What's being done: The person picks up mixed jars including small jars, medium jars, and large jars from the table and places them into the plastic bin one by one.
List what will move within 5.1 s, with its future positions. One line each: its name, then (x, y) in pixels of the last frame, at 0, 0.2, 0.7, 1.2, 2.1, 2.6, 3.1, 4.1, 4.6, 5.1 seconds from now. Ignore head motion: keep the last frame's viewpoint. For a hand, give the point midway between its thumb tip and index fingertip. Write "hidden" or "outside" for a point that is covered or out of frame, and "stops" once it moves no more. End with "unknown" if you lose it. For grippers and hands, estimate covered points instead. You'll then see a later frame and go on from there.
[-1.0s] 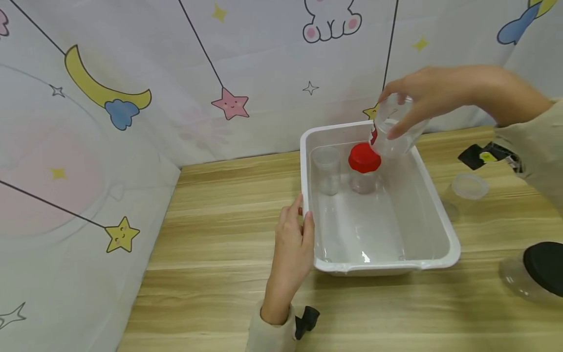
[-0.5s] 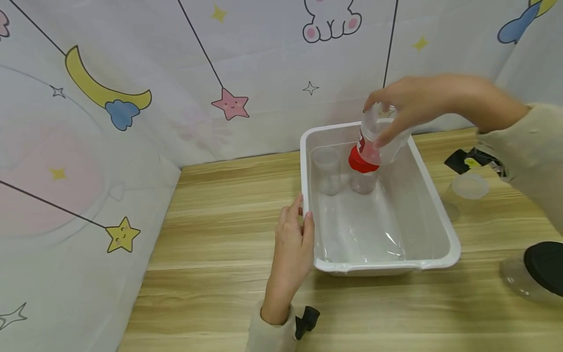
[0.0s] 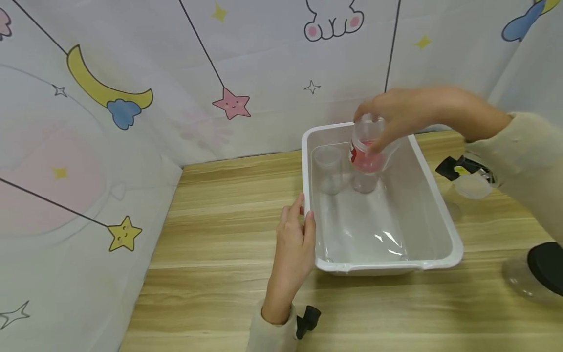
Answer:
wide clear jar with red label: (374, 145) (367, 150) (356, 159) (349, 165) (336, 177) (334, 182) (334, 183) (331, 189) (332, 192) (332, 194)
right hand: (353, 139) (346, 146) (338, 156) (331, 162) (321, 176) (320, 180) (319, 182) (315, 188) (317, 191) (316, 193)

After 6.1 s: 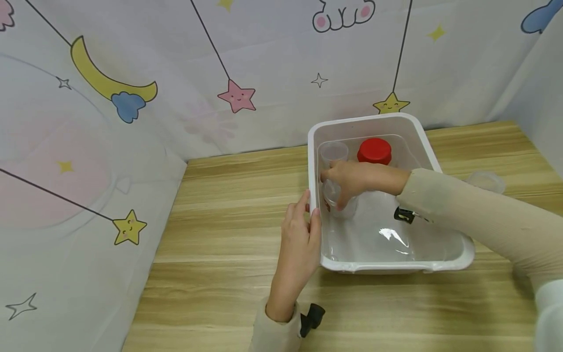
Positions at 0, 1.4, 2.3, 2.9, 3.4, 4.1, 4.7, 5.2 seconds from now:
right hand: (323, 196) (326, 200) (326, 200) (325, 198) (325, 196) (329, 192) (334, 184) (335, 173)

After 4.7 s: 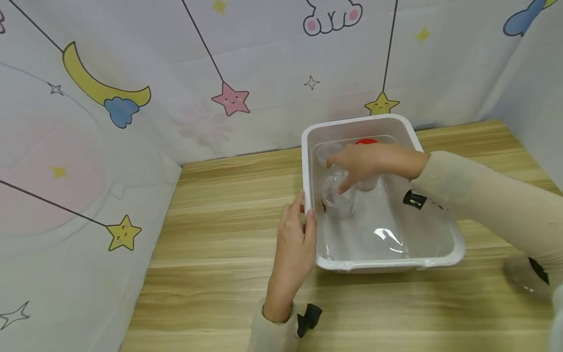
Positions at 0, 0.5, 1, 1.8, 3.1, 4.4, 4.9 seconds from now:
right hand: (328, 183) (329, 172) (341, 158) (374, 142) (447, 136) unknown

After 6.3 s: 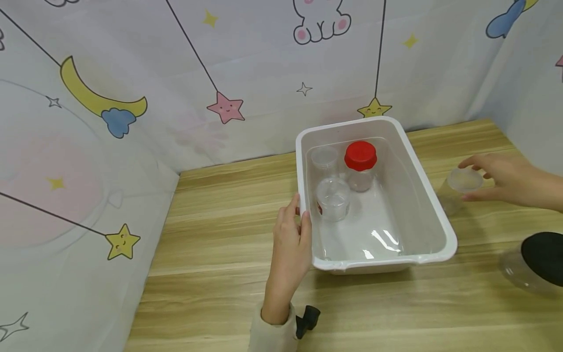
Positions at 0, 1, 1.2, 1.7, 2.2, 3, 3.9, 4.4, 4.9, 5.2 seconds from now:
tall narrow clear jar: (458, 191) (457, 189) (456, 189) (457, 189) (461, 186) (475, 170) (470, 142) (469, 131) (466, 123) (464, 118)
right hand: (452, 183) (443, 181) (442, 181) (444, 182) (449, 176) (467, 156) (460, 138) (457, 128) (454, 118) (450, 111)

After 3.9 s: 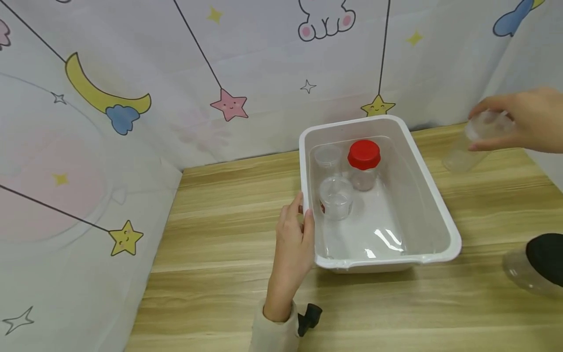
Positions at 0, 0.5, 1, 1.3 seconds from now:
tall narrow clear jar: (476, 141) (475, 130) (472, 122) (471, 116)
right hand: (466, 137) (463, 126) (460, 116) (456, 109)

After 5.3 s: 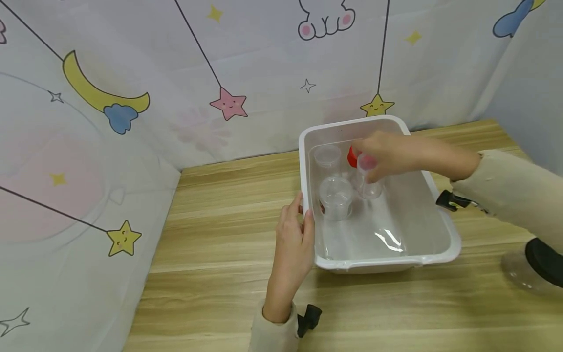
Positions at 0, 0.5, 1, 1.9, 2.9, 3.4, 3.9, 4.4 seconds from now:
tall narrow clear jar: (371, 176) (369, 180) (367, 182) (366, 184) (366, 189) stops
right hand: (356, 172) (355, 174) (350, 176) (349, 181) stops

